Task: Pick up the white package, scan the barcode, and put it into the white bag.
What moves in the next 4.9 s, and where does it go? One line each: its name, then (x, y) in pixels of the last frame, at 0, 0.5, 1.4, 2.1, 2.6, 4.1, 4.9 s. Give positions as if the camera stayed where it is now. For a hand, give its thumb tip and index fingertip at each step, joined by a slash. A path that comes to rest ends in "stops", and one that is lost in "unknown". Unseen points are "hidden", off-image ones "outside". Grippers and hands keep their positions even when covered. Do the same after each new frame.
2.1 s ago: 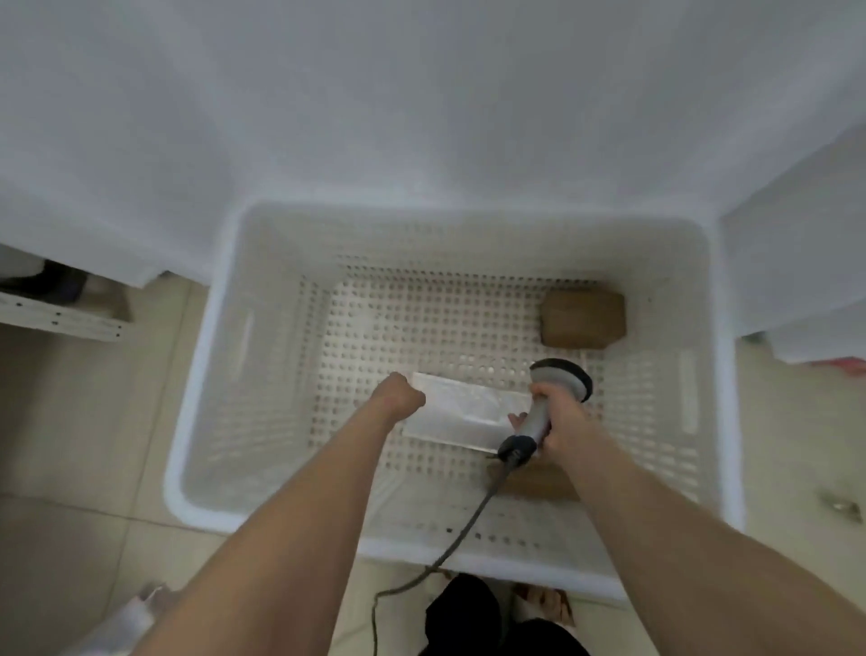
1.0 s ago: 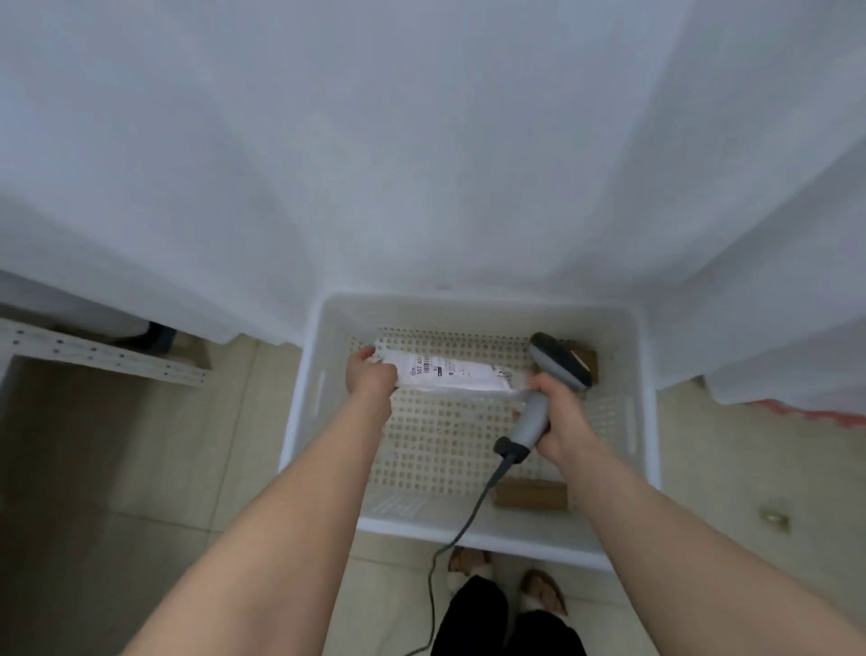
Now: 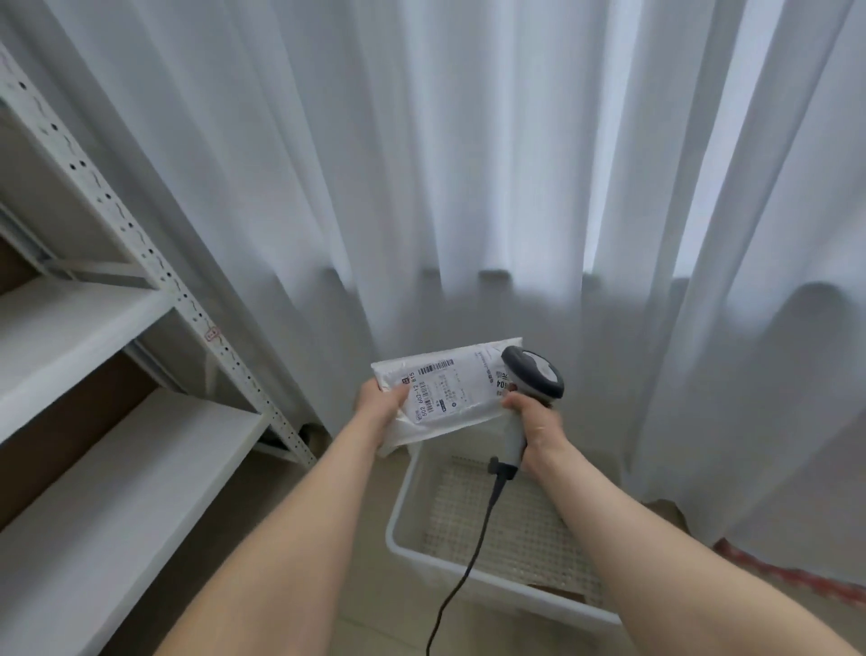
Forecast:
white plastic mailer package: (447, 392) (386, 445) (316, 409) (283, 429) (267, 436) outside outside
grey corded barcode scanner: (522, 406) (443, 417) (382, 417) (340, 434) (343, 460) outside outside
left hand: (407, 388)/(404, 386) (388, 380)/(388, 367) (310, 410)/(307, 404) (279, 422)/(262, 426) (255, 429)/(261, 426) outside outside
right hand: (497, 405)/(502, 391) (414, 418)/(420, 404) (351, 403)/(358, 400) (310, 420)/(311, 415) (310, 449)/(325, 442) outside outside

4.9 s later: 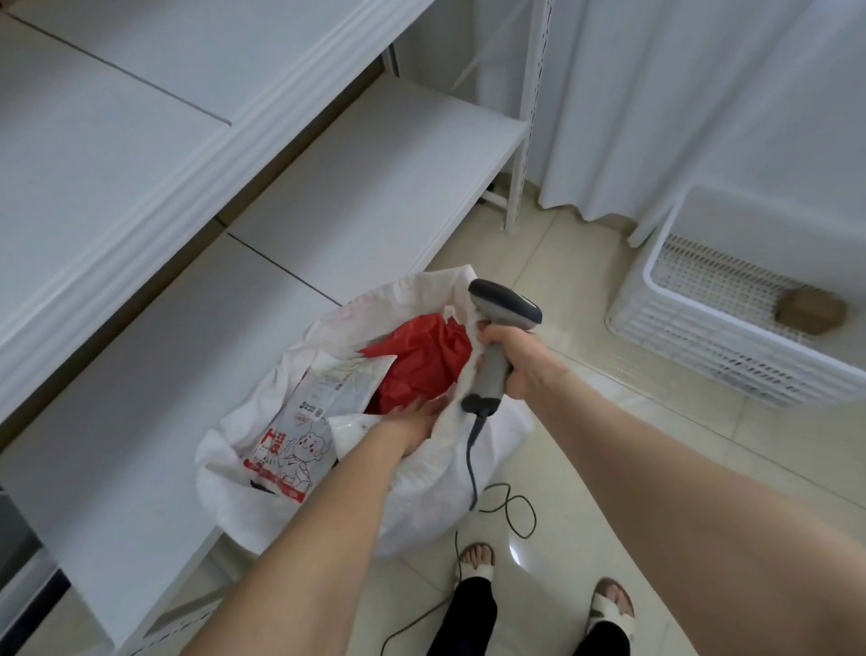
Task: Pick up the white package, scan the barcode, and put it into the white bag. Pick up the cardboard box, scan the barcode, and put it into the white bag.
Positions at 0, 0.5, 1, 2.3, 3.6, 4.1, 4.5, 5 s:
white plastic mailer package: (368, 431) (406, 445) (413, 430) hidden hidden hidden hidden hidden
flat cardboard box with blue-marked label: hidden hidden hidden hidden (761, 365) (798, 275) outside outside
grey corded barcode scanner: (497, 342) (493, 361) (534, 351) outside (792, 362) (847, 287) outside outside
left hand: (452, 428)/(447, 395) (397, 430)/(416, 407) (396, 384)/(405, 372) outside (757, 349)/(736, 358) (782, 263)/(753, 264) outside outside
right hand: (477, 343)/(480, 334) (472, 359)/(478, 352) (505, 349)/(512, 333) outside (785, 349)/(783, 367) (838, 274)/(823, 288) outside outside

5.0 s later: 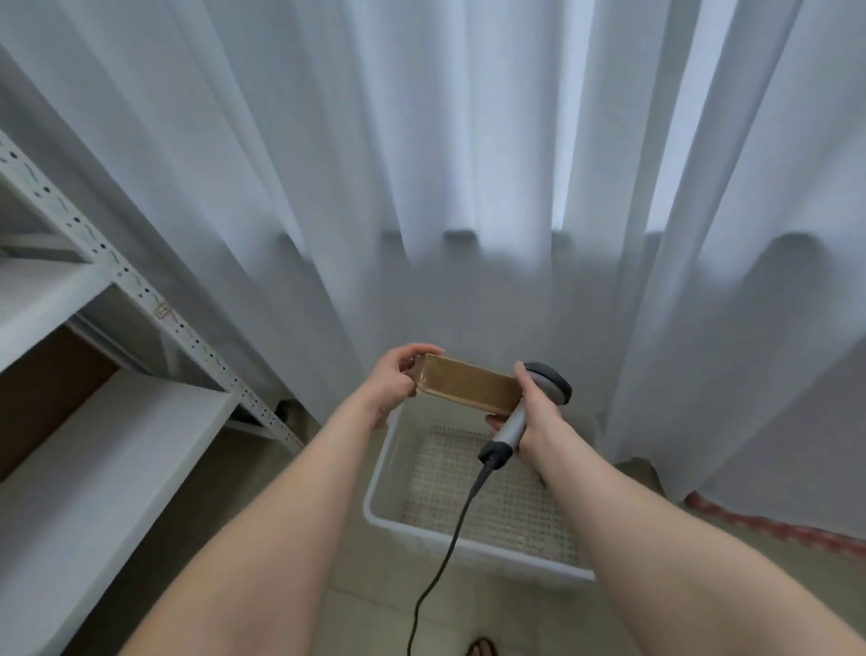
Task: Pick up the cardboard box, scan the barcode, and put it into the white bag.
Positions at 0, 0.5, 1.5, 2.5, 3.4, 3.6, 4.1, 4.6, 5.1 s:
flat cardboard box with blue-marked label: (468, 384) (404, 374) (291, 378) (245, 392) (252, 395) (251, 395) (247, 397) (245, 397) (155, 466)
grey corded barcode scanner: (525, 411) (485, 377) (347, 386) (281, 384) (269, 380) (266, 382) (262, 382) (258, 388) (219, 464)
left hand: (412, 394)/(441, 363) (369, 377)/(371, 383) (302, 411)/(290, 406) (260, 423)/(257, 419) (262, 420)/(269, 418) (262, 421)/(268, 418) (257, 423)/(263, 420) (255, 423)/(261, 420) (165, 475)/(169, 489)
right hand: (508, 359)/(515, 395) (448, 351)/(464, 353) (319, 372)/(320, 375) (251, 377)/(255, 372) (235, 375)/(244, 369) (232, 376)/(240, 370) (228, 379)/(237, 374) (222, 382)/(235, 378) (163, 456)/(202, 447)

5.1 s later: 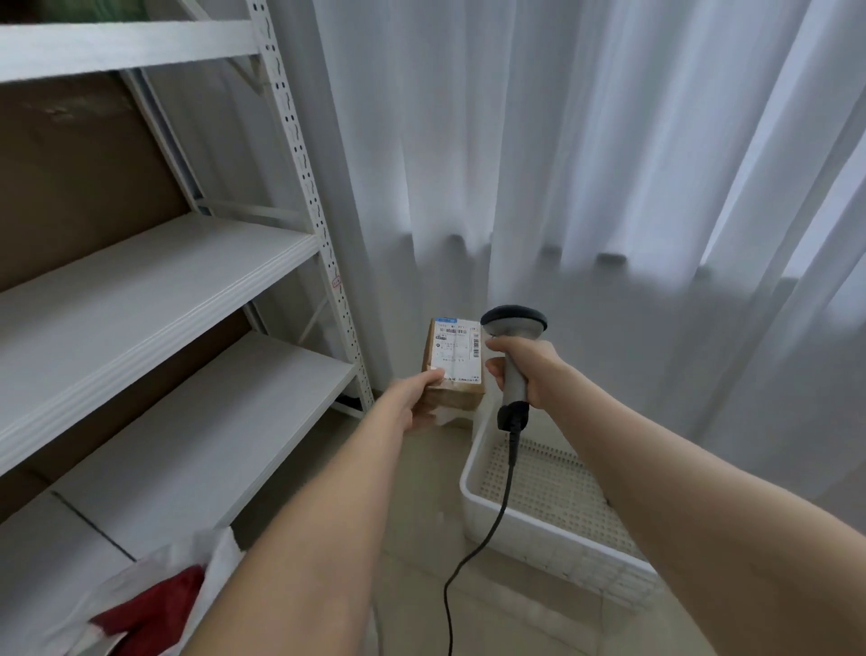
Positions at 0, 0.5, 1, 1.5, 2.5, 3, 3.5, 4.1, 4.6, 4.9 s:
flat cardboard box with blue-marked label: (455, 361) (261, 518) outside outside outside outside outside hidden hidden hidden
grey corded barcode scanner: (514, 363) (339, 537) outside outside outside outside (262, 595) (602, 496) (671, 437) (678, 458)
large white woven bag: (156, 602) (156, 602) outside outside outside outside outside outside hidden hidden
left hand: (446, 373)/(441, 386) (263, 554)/(267, 553) outside outside outside outside (152, 568)/(159, 549) (504, 447)/(495, 434) (601, 401)/(594, 394) (622, 430)/(614, 420)
right hand: (483, 349)/(494, 352) (283, 518)/(323, 516) outside/(67, 646) outside outside outside (229, 584)/(240, 586) (583, 459)/(577, 468) (660, 414)/(658, 424) (670, 441)/(667, 449)

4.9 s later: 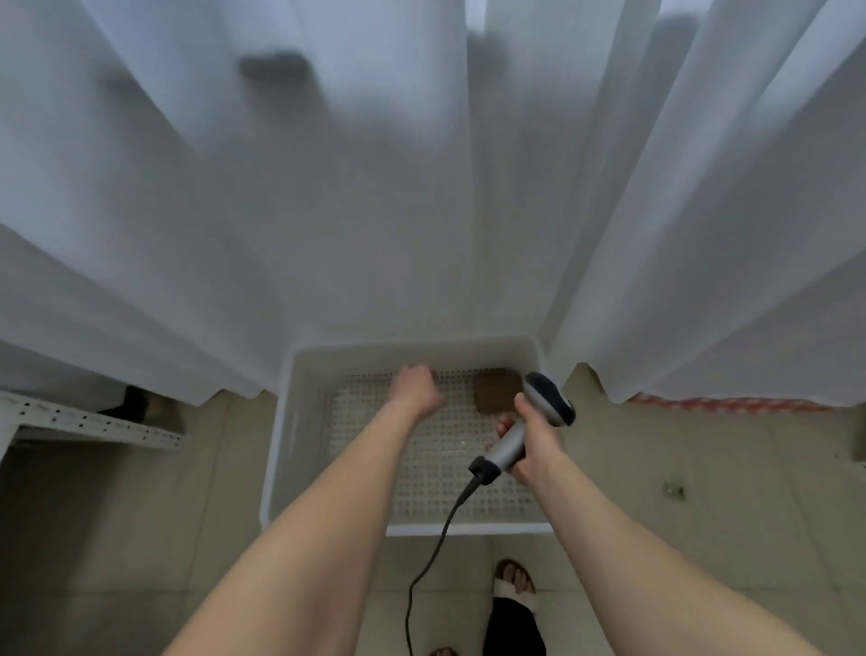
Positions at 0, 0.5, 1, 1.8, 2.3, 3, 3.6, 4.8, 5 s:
chunky brown cardboard box: (497, 391) (497, 391) (486, 402) (358, 341) outside hidden hidden hidden hidden
grey corded barcode scanner: (524, 425) (510, 430) (509, 427) (447, 377) (342, 492) hidden hidden hidden hidden
left hand: (440, 400)/(431, 377) (483, 420)/(474, 380) (475, 415)/(463, 390) (312, 336)/(332, 360) outside unknown
right hand: (509, 398)/(507, 415) (503, 413)/(498, 421) (500, 412)/(498, 420) (420, 352)/(428, 371) (231, 410)/(292, 424) unknown

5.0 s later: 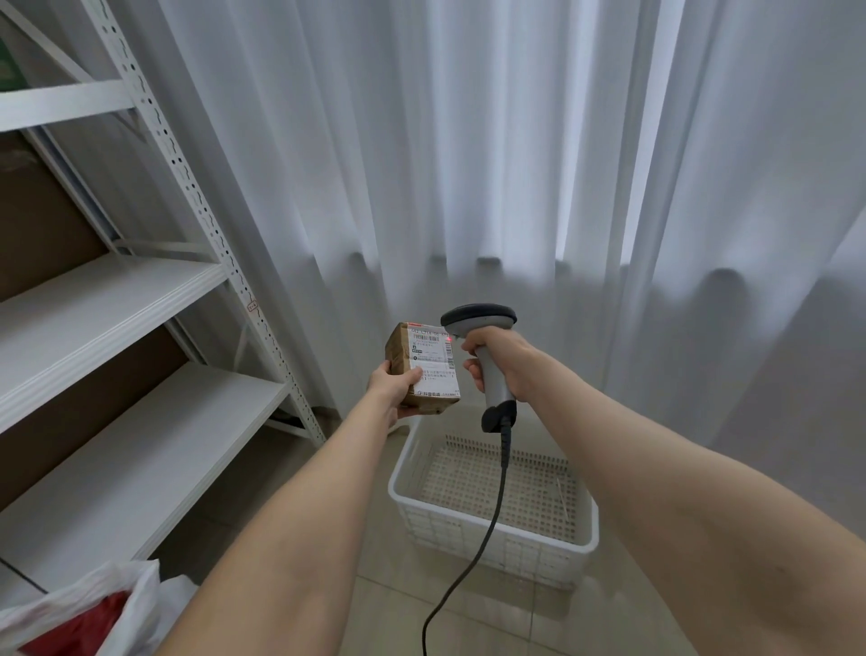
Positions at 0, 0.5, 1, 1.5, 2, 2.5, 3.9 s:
chunky brown cardboard box: (424, 367) (414, 373) (409, 378) (215, 460) outside outside outside
grey corded barcode scanner: (490, 363) (473, 361) (458, 364) (299, 442) (37, 597) (68, 582) (51, 614)
large white woven bag: (92, 613) (92, 613) (92, 613) (92, 613) (92, 613) (92, 613) outside
left hand: (422, 373)/(408, 364) (402, 375)/(403, 371) (396, 378)/(397, 379) (205, 448)/(221, 460) outside outside (2, 543)/(30, 526)
right hand: (464, 353)/(465, 353) (447, 353)/(447, 352) (430, 354)/(437, 355) (261, 437)/(279, 435) outside/(17, 593) (38, 584)/(59, 581) (26, 619)/(32, 622)

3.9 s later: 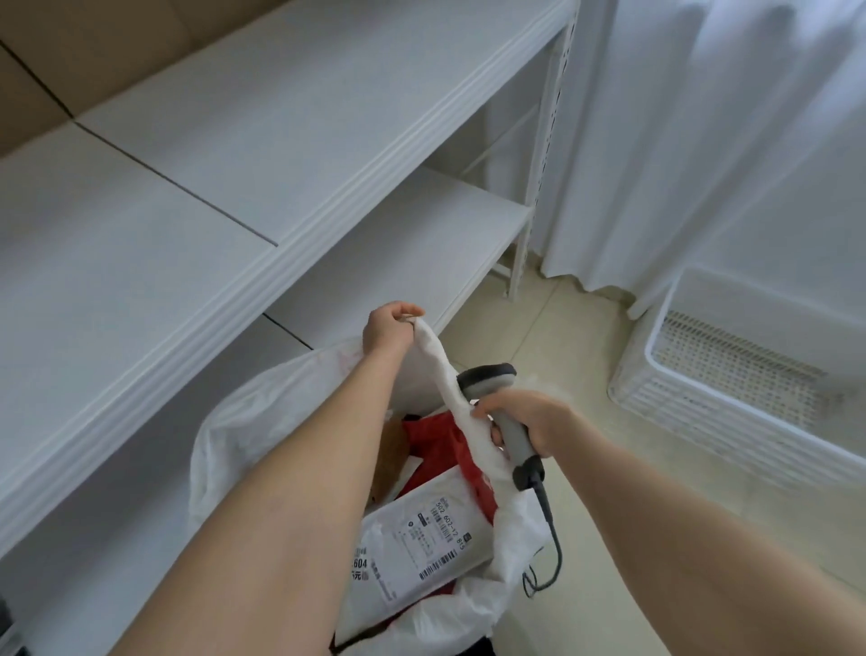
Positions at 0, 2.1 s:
grey corded barcode scanner: (503, 421) (518, 447)
large white woven bag: (379, 494) outside
left hand: (398, 326)/(422, 314) (227, 573)/(184, 576)
right hand: (475, 418)/(482, 423) (486, 452)/(494, 438)

